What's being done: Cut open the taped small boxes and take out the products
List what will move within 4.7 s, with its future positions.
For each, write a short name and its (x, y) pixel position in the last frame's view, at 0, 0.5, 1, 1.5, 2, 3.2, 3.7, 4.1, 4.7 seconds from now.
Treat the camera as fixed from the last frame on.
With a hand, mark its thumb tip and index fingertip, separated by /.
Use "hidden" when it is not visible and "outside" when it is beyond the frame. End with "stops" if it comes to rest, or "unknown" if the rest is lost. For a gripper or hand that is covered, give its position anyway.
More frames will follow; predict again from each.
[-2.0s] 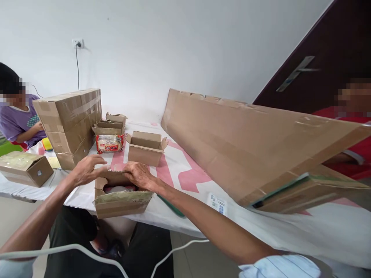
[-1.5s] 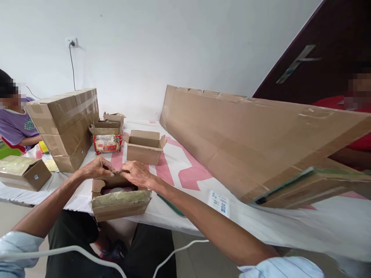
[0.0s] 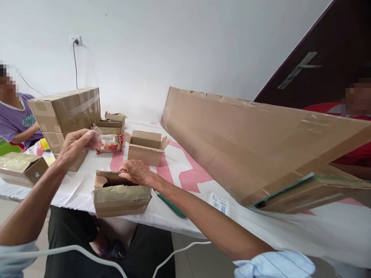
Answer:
strip of clear tape: (97, 139) (88, 175) (70, 189) hidden hidden hidden hidden hidden hidden
left hand: (95, 136)/(99, 140) (89, 178)/(93, 182) (70, 191)/(69, 191) (26, 223)/(32, 220) (19, 219)/(19, 219) (111, 166)/(110, 171) (108, 189)/(106, 177) (121, 205)/(117, 193) (109, 198)/(98, 192)
right hand: (121, 174)/(123, 176) (90, 175)/(87, 180) (73, 188)/(70, 195) (92, 171)/(87, 169) (120, 157)/(118, 156) (123, 164)/(129, 170) (131, 172)/(131, 172) (130, 211)/(129, 195) (136, 192)/(140, 190)

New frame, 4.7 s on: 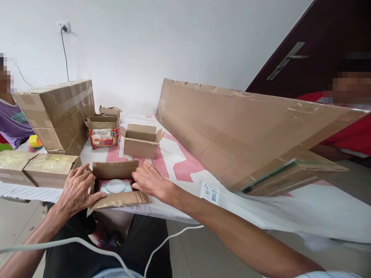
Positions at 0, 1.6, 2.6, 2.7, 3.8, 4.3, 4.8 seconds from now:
small cardboard box with torn taped flaps: (118, 188) (127, 193) (124, 185) stops
pastel wet wipes pack: (115, 186) (117, 168) (106, 140) (106, 140) (107, 137) (106, 126) (113, 130)
left hand: (105, 192)/(94, 187) (104, 205)/(101, 180) (101, 154)/(99, 137) (101, 153)/(99, 138) (103, 146)/(101, 136) (101, 137)/(99, 123) (96, 124)/(105, 125)
right hand: (132, 185)/(136, 182) (126, 170)/(112, 154) (117, 142)/(113, 135) (117, 141)/(113, 135) (118, 134)/(113, 134) (124, 125)/(117, 121) (126, 138)/(124, 123)

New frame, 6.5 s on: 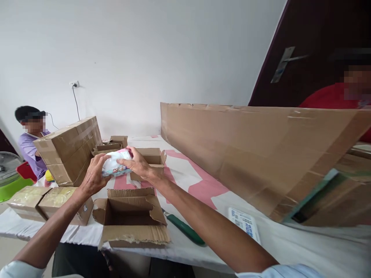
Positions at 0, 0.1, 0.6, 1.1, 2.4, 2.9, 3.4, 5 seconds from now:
pastel wet wipes pack: (116, 163) (116, 160) (113, 179) (110, 176) (113, 167) (112, 184) (116, 178) hidden
empty open cardboard box: (150, 162) (150, 162) (150, 162) (150, 162) (150, 162) (143, 161) (114, 153) (111, 149)
green utility knife: (184, 229) (184, 229) (175, 219) (180, 215) (180, 212) (183, 212) (183, 212) (178, 215)
left hand: (110, 174)/(112, 158) (107, 170)/(111, 154) (107, 182)/(111, 172) (108, 179)/(111, 169) (114, 167)/(116, 161) (110, 183)/(115, 175) (115, 176)/(118, 168) unknown

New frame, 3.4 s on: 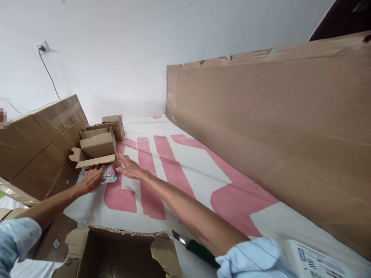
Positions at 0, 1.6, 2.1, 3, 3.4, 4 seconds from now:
small cardboard box with torn taped flaps: (122, 256) (122, 256) outside (124, 209) (151, 185) (147, 191)
pastel wet wipes pack: (108, 175) hidden (102, 164) stops
small box with yellowish tape: (43, 236) (43, 236) (43, 236) (43, 236) (33, 240) (73, 236)
green utility knife: (197, 249) (194, 254) (198, 254) outside outside outside
right hand: (117, 170)/(117, 157) (199, 259)/(194, 256) (203, 255)/(199, 247) (143, 235)/(151, 182) (165, 191)/(175, 162) (198, 249)/(197, 248)

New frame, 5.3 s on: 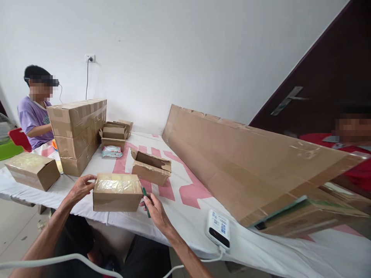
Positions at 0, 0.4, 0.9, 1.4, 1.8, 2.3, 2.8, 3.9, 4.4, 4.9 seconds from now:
small box with yellowish tape: (118, 192) (120, 194) (119, 197) (119, 197) (119, 197) (120, 197) (121, 195) (128, 190) (121, 190) (122, 189)
green utility knife: (146, 199) (149, 197) (117, 190) (113, 189) (110, 188) (106, 187) (114, 182) (166, 201) (175, 209) (175, 209)
left hand: (100, 184)/(99, 181) (104, 190)/(103, 185) (102, 196)/(105, 187) (101, 195)/(105, 188) (101, 196)/(105, 188) (100, 196)/(104, 188) (101, 193)/(104, 187) (108, 198)/(107, 175) (106, 197)/(107, 176) (102, 177)/(107, 167)
right hand: (143, 194)/(142, 199) (151, 192)/(149, 199) (123, 192)/(115, 191) (121, 189)/(117, 192) (120, 187)/(116, 188) (116, 186)/(118, 186) (120, 180)/(122, 181) (166, 202)/(162, 197) (137, 198)/(142, 181) (154, 186)/(151, 176)

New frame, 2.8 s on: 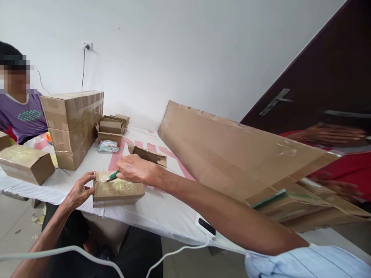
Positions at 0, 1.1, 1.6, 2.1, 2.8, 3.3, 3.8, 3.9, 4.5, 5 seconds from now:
small box with yellowish tape: (118, 189) (125, 184) (118, 184) (119, 183) (119, 190) (120, 191) (118, 188) stops
green utility knife: (113, 176) (160, 194) (170, 201) (170, 201) (170, 201) (170, 201) (170, 201) hidden hidden hidden
red snack packet: hidden (129, 185) (129, 185) (129, 185) (118, 188) (122, 175) (121, 155) (124, 154) (124, 149) (124, 152)
left hand: (98, 188)/(101, 181) (105, 192)/(104, 170) (102, 191)/(103, 171) (98, 171)/(103, 162) (104, 197)/(99, 172) (103, 189)/(97, 167) (111, 158)/(112, 155) (114, 155)/(114, 153) (117, 159)/(116, 147) (111, 162)/(112, 150)
right hand: (117, 174)/(119, 175) (160, 195)/(157, 190) (133, 192)/(138, 175) (150, 180)/(147, 170) (131, 192)/(128, 190) (134, 173)/(136, 179) (130, 158)/(127, 159) (130, 155)/(124, 154) (127, 145)/(126, 152) (127, 148)/(126, 148)

